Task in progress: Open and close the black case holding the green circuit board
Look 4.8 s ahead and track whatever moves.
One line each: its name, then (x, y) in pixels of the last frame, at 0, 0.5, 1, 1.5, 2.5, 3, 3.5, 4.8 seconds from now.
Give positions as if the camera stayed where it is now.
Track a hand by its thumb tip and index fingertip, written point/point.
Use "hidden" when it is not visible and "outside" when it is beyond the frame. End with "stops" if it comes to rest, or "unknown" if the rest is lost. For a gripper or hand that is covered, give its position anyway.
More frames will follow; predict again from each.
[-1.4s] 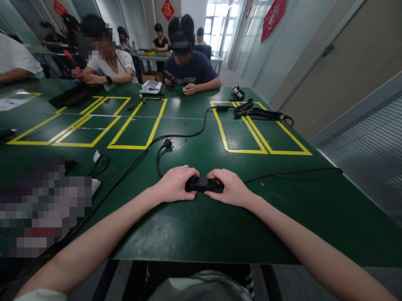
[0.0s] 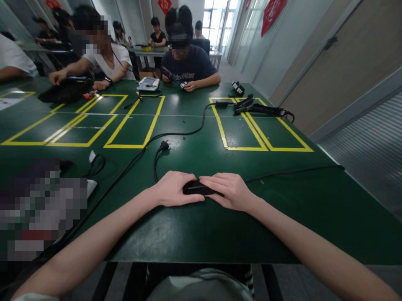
black plastic case lid: (198, 186) (203, 183) (202, 184) (206, 184) (292, 121) (281, 142) hidden (282, 143)
black plastic case base: (198, 192) (203, 189) (202, 189) (205, 192) (291, 127) (280, 146) hidden (275, 148)
left hand: (204, 192)/(192, 190) (205, 195)/(190, 189) (201, 192)/(194, 188) (199, 194)/(198, 187) (194, 183)/(202, 180) stops
right hand: (206, 193)/(198, 185) (205, 194)/(204, 185) (204, 191)/(202, 185) (204, 187)/(201, 181) (286, 128)/(292, 130) (275, 146)/(282, 144) unknown

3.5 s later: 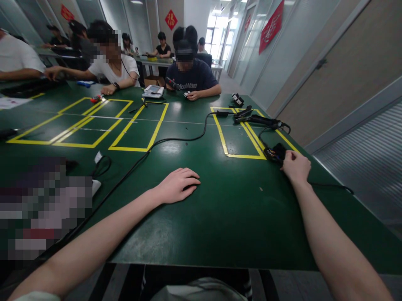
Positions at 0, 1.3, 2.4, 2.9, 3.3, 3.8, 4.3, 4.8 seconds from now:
black plastic case lid: hidden (279, 152) (279, 152) (257, 158) (237, 162) (210, 169) (205, 178) (205, 178)
black plastic case base: hidden (273, 157) (273, 157) (253, 165) (235, 173) (209, 184) (208, 197) (208, 197)
green circuit board with power cord: hidden (272, 152) (292, 151) (265, 160) (242, 168) (211, 177) (206, 188) (206, 188)

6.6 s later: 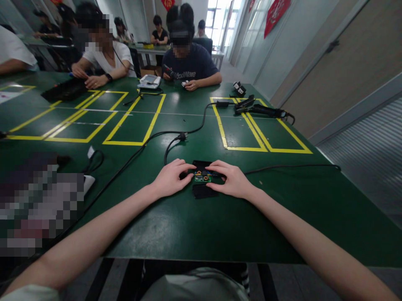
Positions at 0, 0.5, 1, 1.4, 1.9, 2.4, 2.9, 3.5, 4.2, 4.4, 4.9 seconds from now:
black plastic case base: (205, 191) (205, 191) (205, 191) (205, 191) (205, 191) (204, 184) stops
left hand: (191, 175)/(195, 170) (190, 172)/(191, 171) (187, 170)/(184, 173) (188, 176)/(178, 181) (187, 180)/(179, 184) (188, 180)/(181, 184) (189, 181)/(188, 182) (190, 181)/(188, 183) (190, 177)/(189, 179) (190, 176)/(191, 170) (195, 186)/(199, 173)
right hand: (207, 184)/(203, 172) (208, 177)/(204, 166) (218, 172)/(221, 175) (219, 174)/(223, 184) (217, 178)/(219, 186) (216, 178)/(214, 183) (216, 180)/(216, 186) (215, 177)/(218, 183) (215, 173)/(216, 176) (220, 165)/(219, 170) (212, 168)/(210, 164)

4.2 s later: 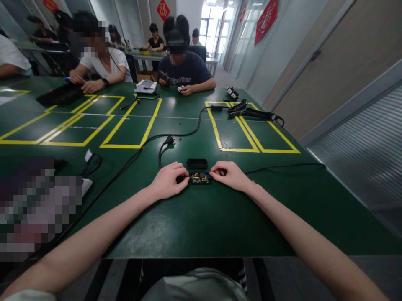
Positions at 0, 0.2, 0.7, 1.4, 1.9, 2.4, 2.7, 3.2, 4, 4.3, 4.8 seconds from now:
black plastic case lid: (197, 164) (197, 164) (199, 168) (200, 167) (201, 168) (200, 169) (201, 170) (199, 175) (200, 175) stops
left hand: (187, 178)/(186, 180) (187, 177)/(187, 172) (192, 187)/(196, 174) (191, 186)/(196, 174) (191, 186)/(196, 174) (191, 186)/(196, 176) (192, 186)/(196, 177) (192, 186)/(194, 172) (194, 183)/(193, 176) (198, 184)/(192, 177) (198, 184)/(198, 177)
right hand: (211, 174)/(212, 177) (215, 166)/(215, 171) (208, 169)/(206, 165) (208, 169)/(207, 165) (209, 169)/(207, 165) (209, 170)/(209, 168) (209, 171)/(210, 169) (209, 179)/(214, 176) (206, 183)/(203, 177) (205, 183)/(202, 176) (203, 186)/(198, 175)

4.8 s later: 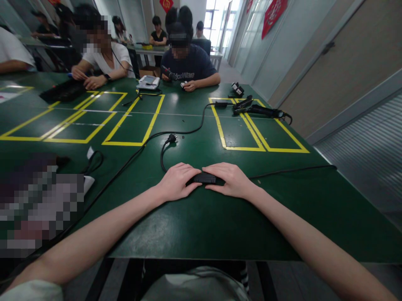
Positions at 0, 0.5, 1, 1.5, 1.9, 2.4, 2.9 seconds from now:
left hand: (201, 183)/(201, 175) (202, 185)/(204, 172) (200, 184)/(209, 180) (202, 180)/(200, 175) (203, 183)/(201, 176) (197, 182)/(210, 166) (194, 184)/(196, 176)
right hand: (206, 185)/(201, 174) (207, 184)/(201, 176) (210, 179)/(206, 181) (206, 185)/(205, 176) (207, 185)/(207, 179) (207, 178)/(216, 175) (202, 191)/(201, 179)

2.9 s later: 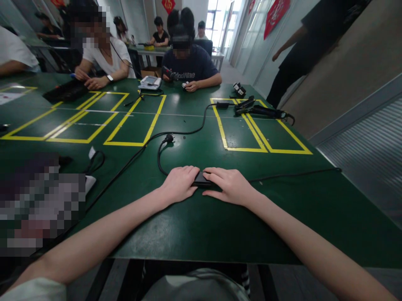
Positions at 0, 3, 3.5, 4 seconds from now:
black plastic case lid: (204, 178) (285, 141) stops
black plastic case base: (205, 186) (276, 145) stops
right hand: (203, 192)/(202, 180) (291, 144)/(292, 144) (286, 144)/(292, 141) (277, 146)/(278, 144)

